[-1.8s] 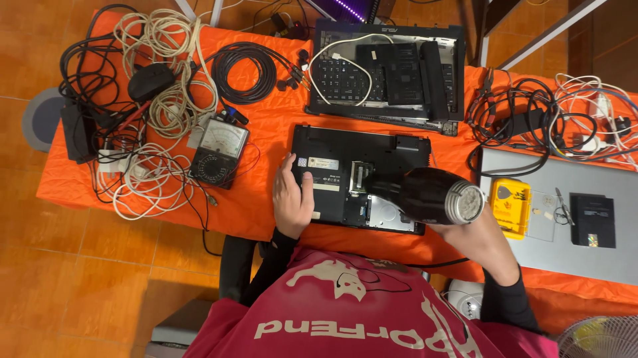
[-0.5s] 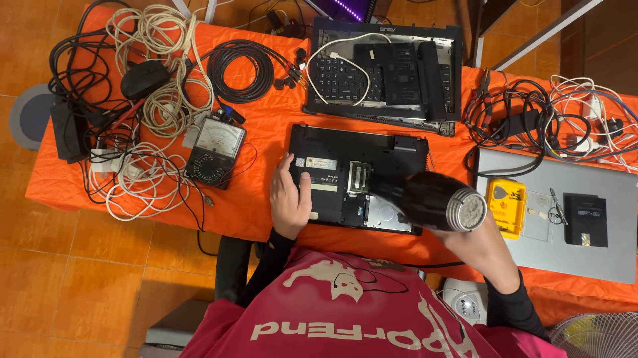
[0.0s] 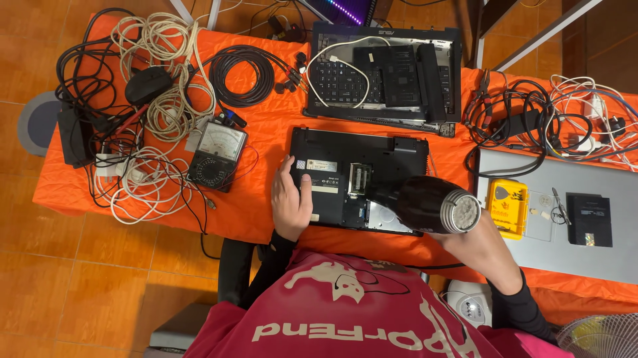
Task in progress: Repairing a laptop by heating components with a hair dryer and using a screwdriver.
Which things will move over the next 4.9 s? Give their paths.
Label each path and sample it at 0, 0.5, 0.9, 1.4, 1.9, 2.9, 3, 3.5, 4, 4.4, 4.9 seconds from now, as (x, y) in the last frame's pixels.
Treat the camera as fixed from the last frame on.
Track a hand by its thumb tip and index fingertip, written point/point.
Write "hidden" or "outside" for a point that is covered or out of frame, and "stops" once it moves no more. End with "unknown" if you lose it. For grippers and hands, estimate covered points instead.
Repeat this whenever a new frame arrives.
black hair dryer: (430, 204) (426, 200) (428, 197) (423, 201) (425, 200) (424, 200) (431, 195) (425, 195) (427, 190) (417, 198) (411, 207)
right hand: (427, 226)/(418, 200) (429, 221)/(428, 196) (430, 218)/(428, 195) (426, 222)/(424, 202) (428, 225)/(426, 202) (426, 225)/(426, 201) (429, 219)/(427, 196) (425, 219)/(423, 200) (424, 216)/(422, 194) (421, 221)/(419, 203) (420, 232)/(420, 218)

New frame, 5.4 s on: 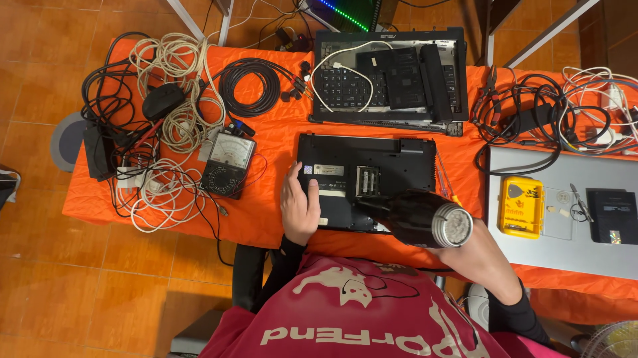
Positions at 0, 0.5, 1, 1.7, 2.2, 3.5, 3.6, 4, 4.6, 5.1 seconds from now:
black hair dryer: (420, 218) (418, 219) (422, 217) (418, 220) (405, 227) (472, 255) (484, 245) (449, 247) (437, 199) (389, 156)
left hand: (313, 182)/(298, 164) (312, 182)/(298, 164) (310, 181)/(297, 164) (311, 179)/(298, 162) (311, 177)/(298, 159) (306, 175)/(296, 157) (302, 175)/(297, 156) (288, 171)/(287, 157) (294, 176)/(298, 163) (290, 175)/(294, 160)
right hand: (428, 248)/(426, 226) (424, 243)/(421, 220) (424, 241)/(422, 220) (421, 245)/(419, 223) (411, 253)/(415, 241) (479, 286)/(480, 248) (480, 275)/(483, 245) (452, 275)/(453, 247) (417, 227)/(421, 201) (381, 189)/(396, 190)

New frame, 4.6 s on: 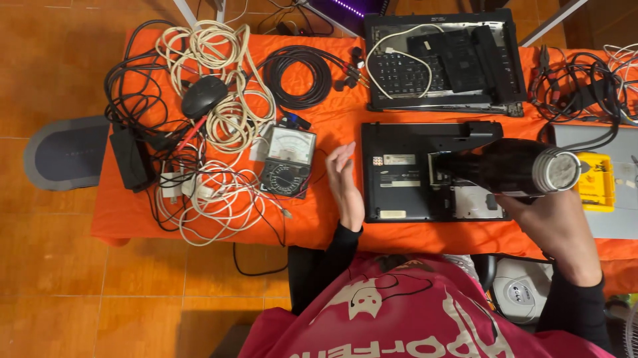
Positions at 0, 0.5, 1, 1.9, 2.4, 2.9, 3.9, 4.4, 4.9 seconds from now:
black hair dryer: (516, 166) (448, 131) (437, 109) (442, 223) (491, 232) (602, 212) (464, 58) (339, 42) (333, 47)
left hand: (346, 161)/(345, 148) (340, 161)/(338, 146) (341, 161)/(335, 145) (324, 158)/(339, 142) (328, 159)/(338, 143) (336, 163)/(341, 145) (347, 157)/(343, 140) (369, 163)/(348, 134) (346, 168)/(343, 139)
right hand: (496, 198)/(497, 171) (445, 165)/(459, 164) (431, 144)/(436, 129) (457, 250)/(456, 232) (490, 264)/(492, 240) (570, 236)/(570, 208) (453, 62)/(449, 71) (328, 55)/(335, 65) (337, 70)/(337, 80)

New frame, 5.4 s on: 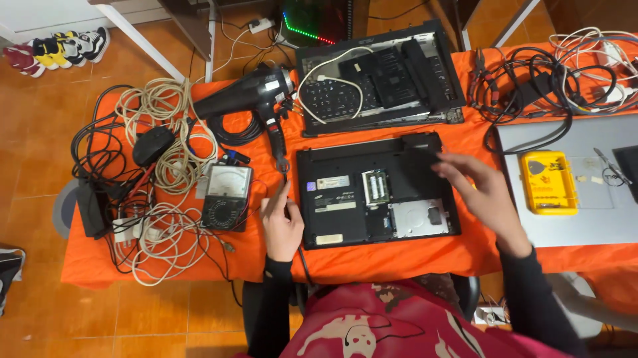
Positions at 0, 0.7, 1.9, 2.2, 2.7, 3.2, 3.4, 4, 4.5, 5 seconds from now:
yellow and red handled screwdriver: (479, 194) (479, 194) (479, 194) (478, 197) (502, 198) (579, 242) (534, 236) (516, 227) (508, 230) (495, 226)
left hand: (289, 201)/(287, 181) (338, 357)/(314, 334) (441, 272)/(441, 250) (465, 269)/(461, 234) (455, 288)/(458, 245) (434, 270)/(455, 256) (435, 272)/(453, 258) (437, 274)/(451, 259) (437, 279)/(453, 261) (438, 279)/(452, 260)
right hand: (445, 174)/(439, 160) (440, 193)/(440, 182) (485, 206)/(485, 195) (483, 211)/(488, 203) (503, 205)/(511, 202) (614, 248)/(615, 233) (553, 244)/(552, 232) (520, 232)/(525, 223) (515, 235)/(518, 225) (500, 226)/(500, 213)

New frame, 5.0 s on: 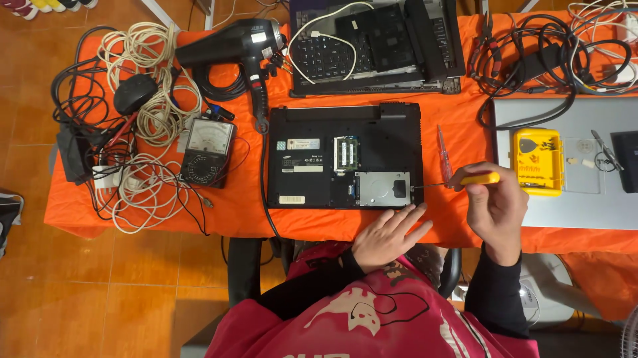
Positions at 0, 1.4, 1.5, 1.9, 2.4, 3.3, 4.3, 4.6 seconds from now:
yellow and red handled screwdriver: (467, 180) (448, 183) (448, 184) (459, 177) (471, 182) (439, 186) (444, 187) (444, 190)
right hand: (470, 180)/(474, 168) (444, 183)/(469, 166) (442, 182)/(469, 168) (455, 177)/(482, 162) (461, 184)/(496, 169) (417, 182)/(436, 170) (443, 185)/(448, 182) (437, 189)/(444, 183)

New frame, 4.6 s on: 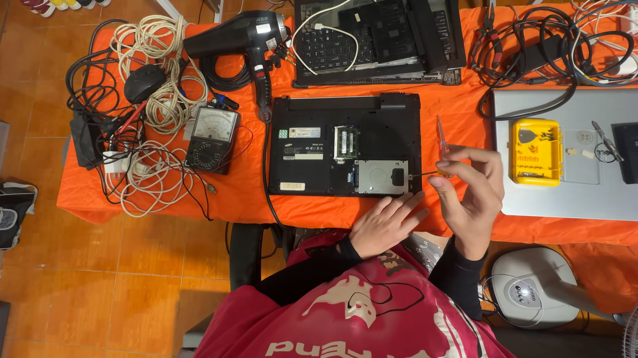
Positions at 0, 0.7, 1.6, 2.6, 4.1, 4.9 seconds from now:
right hand: (436, 172)/(442, 165) (431, 172)/(442, 167) (435, 171)/(454, 158) (442, 166)/(455, 158) (436, 167)/(458, 157) (447, 165)/(462, 158)

